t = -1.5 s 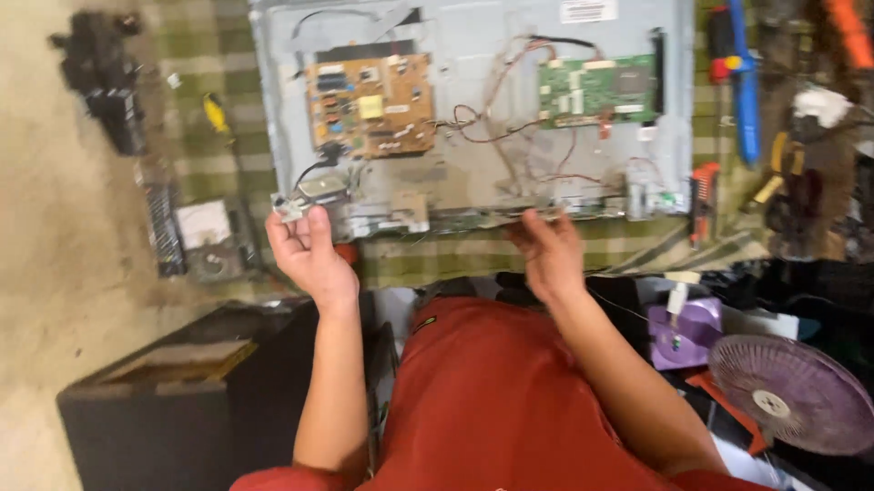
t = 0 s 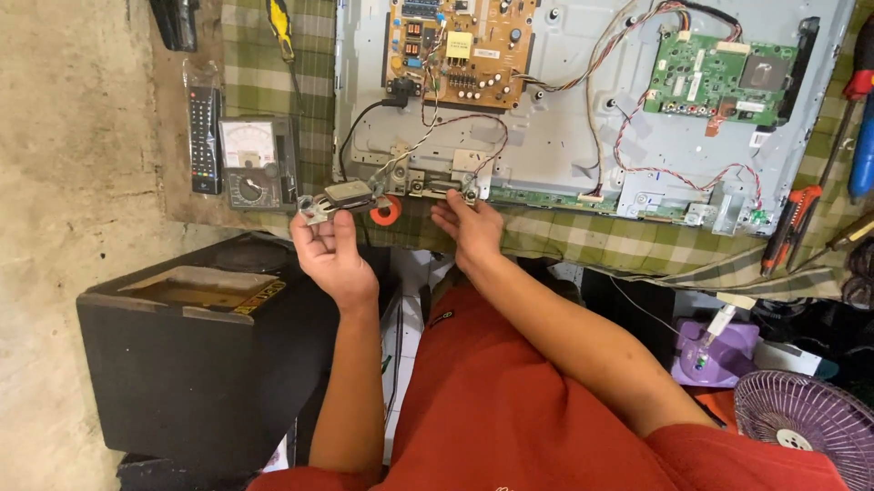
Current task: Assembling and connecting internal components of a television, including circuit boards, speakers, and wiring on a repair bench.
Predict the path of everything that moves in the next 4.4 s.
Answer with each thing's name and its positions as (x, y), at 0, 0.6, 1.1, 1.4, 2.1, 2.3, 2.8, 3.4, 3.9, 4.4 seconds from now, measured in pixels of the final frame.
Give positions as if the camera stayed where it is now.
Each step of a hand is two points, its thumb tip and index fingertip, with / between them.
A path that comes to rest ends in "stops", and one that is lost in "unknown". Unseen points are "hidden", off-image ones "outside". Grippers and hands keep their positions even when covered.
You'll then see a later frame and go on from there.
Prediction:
small metal-framed TV speaker: (341, 200) (344, 195) (438, 217) (657, 258) (687, 294) (691, 289) (677, 283) (675, 271) (677, 267) (672, 263)
left hand: (338, 216)/(321, 211) (343, 215)/(321, 206) (470, 231)/(432, 215) (672, 282)/(684, 257) (641, 98)/(626, 108) (643, 69)/(647, 62) (679, 23)/(677, 23) (650, 71)/(651, 78) (660, 71)/(657, 80) (668, 67)/(661, 76)
right hand: (454, 189)/(455, 201) (457, 187)/(450, 201) (534, 219)/(511, 212) (644, 283)/(660, 223) (714, 306)/(715, 267) (720, 303)/(718, 268) (702, 298)/(702, 263) (700, 290)/(700, 258) (705, 282)/(703, 250) (701, 274)/(697, 246)

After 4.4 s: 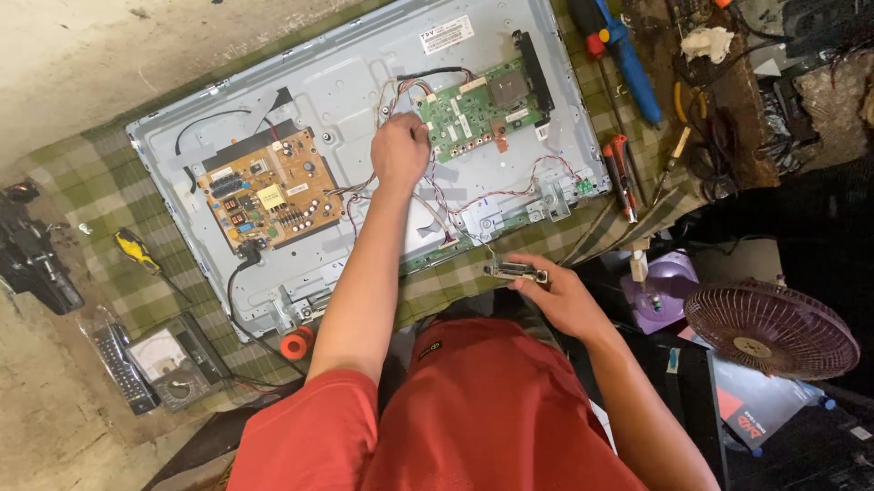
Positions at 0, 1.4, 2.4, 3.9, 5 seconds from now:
small metal-framed TV speaker: (516, 271) (499, 246) (511, 221) stops
left hand: (422, 128)/(424, 135) (506, 254)/(486, 230) (481, 254)/(479, 239) (441, 332)/(434, 316) (273, 377)/(269, 368)
right hand: (517, 285)/(508, 260) (520, 246)/(513, 240) (532, 226)/(525, 227) (571, 265)/(570, 261) (394, 235)/(393, 207)

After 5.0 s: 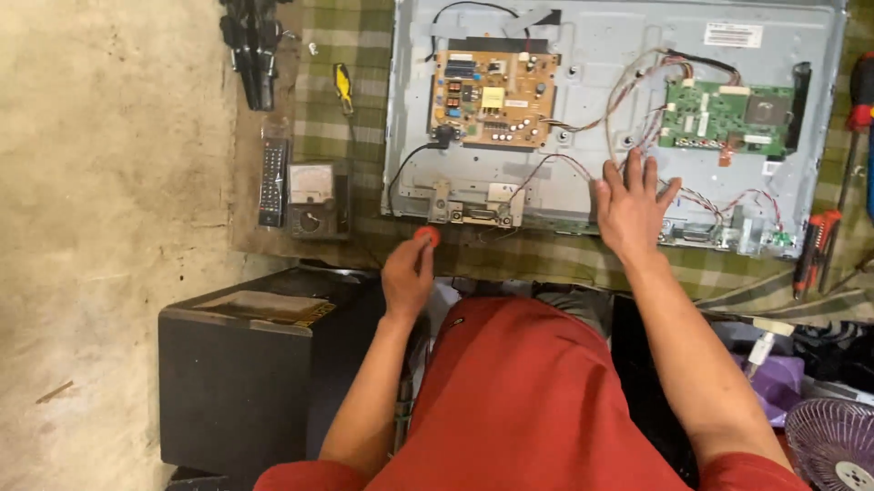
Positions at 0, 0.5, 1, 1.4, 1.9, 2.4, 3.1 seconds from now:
left hand: (430, 246)/(431, 237) (387, 161)/(381, 149) (355, 145)/(349, 134) (353, 149)/(341, 138) (362, 98)/(352, 89) (524, 39)/(526, 49) (520, 42)/(525, 53)
right hand: (602, 183)/(611, 160) (635, 232)/(645, 210) (620, 383)/(626, 382) (650, 375)/(662, 378) (640, 281)/(643, 288) (663, 308)/(647, 312) (648, 305)/(633, 312)

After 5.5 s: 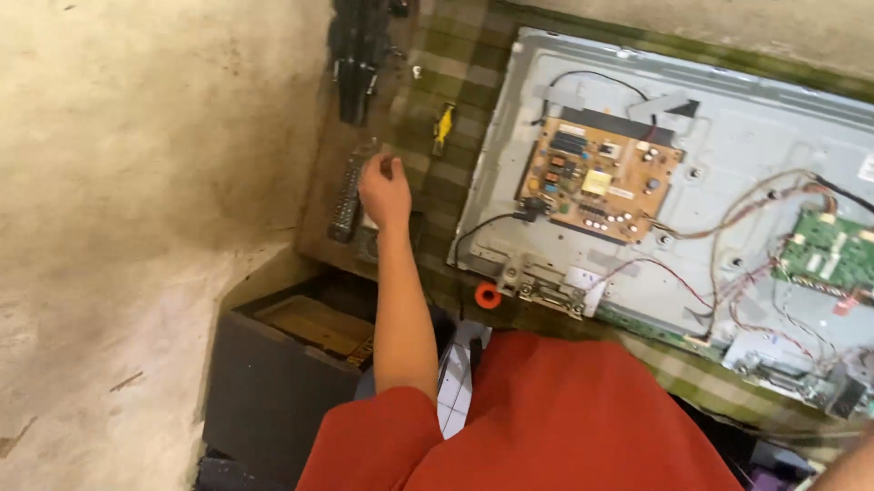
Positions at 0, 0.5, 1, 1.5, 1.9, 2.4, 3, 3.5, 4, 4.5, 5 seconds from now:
orange solder spool: (488, 295) (488, 295) (488, 295) (488, 295) (488, 295) (485, 296) (432, 183) (438, 186) stops
thin oblong gasket ring: hidden hidden hidden hidden hidden hidden (549, 326) (549, 326) (567, 338) (688, 476) (692, 476)
left hand: (397, 162)/(391, 159) (422, 162)/(407, 153) (411, 215)/(395, 199) (409, 179)/(398, 163) (470, 194)/(467, 175) (496, 311)/(490, 294) (445, 196)/(434, 181) (488, 307)/(486, 297) (463, 277)/(459, 267) (498, 273)/(497, 268) (508, 275)/(508, 271)

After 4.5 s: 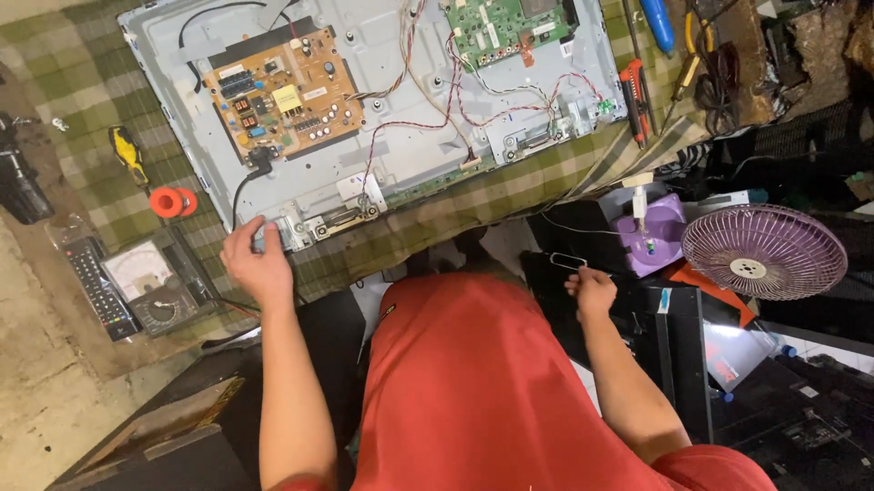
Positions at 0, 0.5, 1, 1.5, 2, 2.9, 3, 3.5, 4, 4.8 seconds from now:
black power cord: (236, 199) (236, 199) (236, 199) (247, 165) (241, 170) (237, 176) (236, 176) (179, 239) (377, 245) (451, 267)
left hand: (272, 227)/(263, 222) (283, 222)/(281, 219) (241, 175)/(221, 167) (255, 162)/(249, 174) (251, 170)/(250, 174) (245, 173)/(247, 172) (249, 178)/(253, 177) (165, 234)/(185, 235) (327, 284)/(330, 269) (417, 236)/(430, 262)
right hand: (580, 268)/(578, 271) (588, 270)/(587, 271) (549, 252)/(548, 251) (297, 183)/(281, 172) (285, 162)/(258, 138) (278, 169)/(260, 135) (277, 169)/(260, 136) (257, 234)/(256, 226) (458, 238)/(458, 257) (487, 254)/(490, 266)

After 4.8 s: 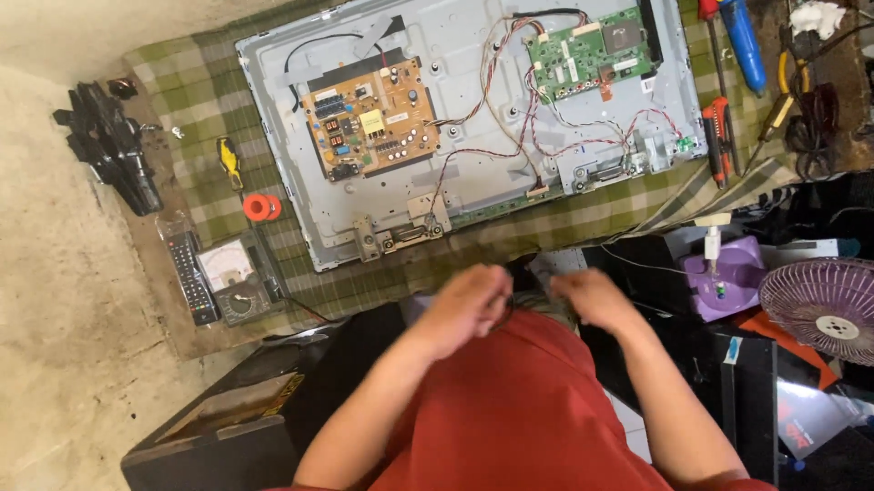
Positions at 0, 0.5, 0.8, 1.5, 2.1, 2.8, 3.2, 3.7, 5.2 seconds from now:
black power cord: (516, 293) (498, 239) (551, 285) (493, 225) (470, 190) (410, 279) (339, 333) (309, 440) (512, 308)
left hand: (491, 262)/(501, 288) (452, 215)/(474, 248) (562, 294)/(535, 335) (470, 214)/(480, 238) (447, 136)/(469, 158) (465, 237)/(473, 240) (399, 258)/(414, 292) (397, 350)/(390, 377) (313, 215)/(288, 202)
right hand: (552, 284)/(553, 295) (543, 321)/(524, 308) (571, 255)/(573, 261) (559, 275)/(561, 277) (497, 251)/(483, 209) (480, 275)/(473, 259) (449, 292)/(449, 266) (407, 383)/(356, 317) (847, 345)/(769, 285)

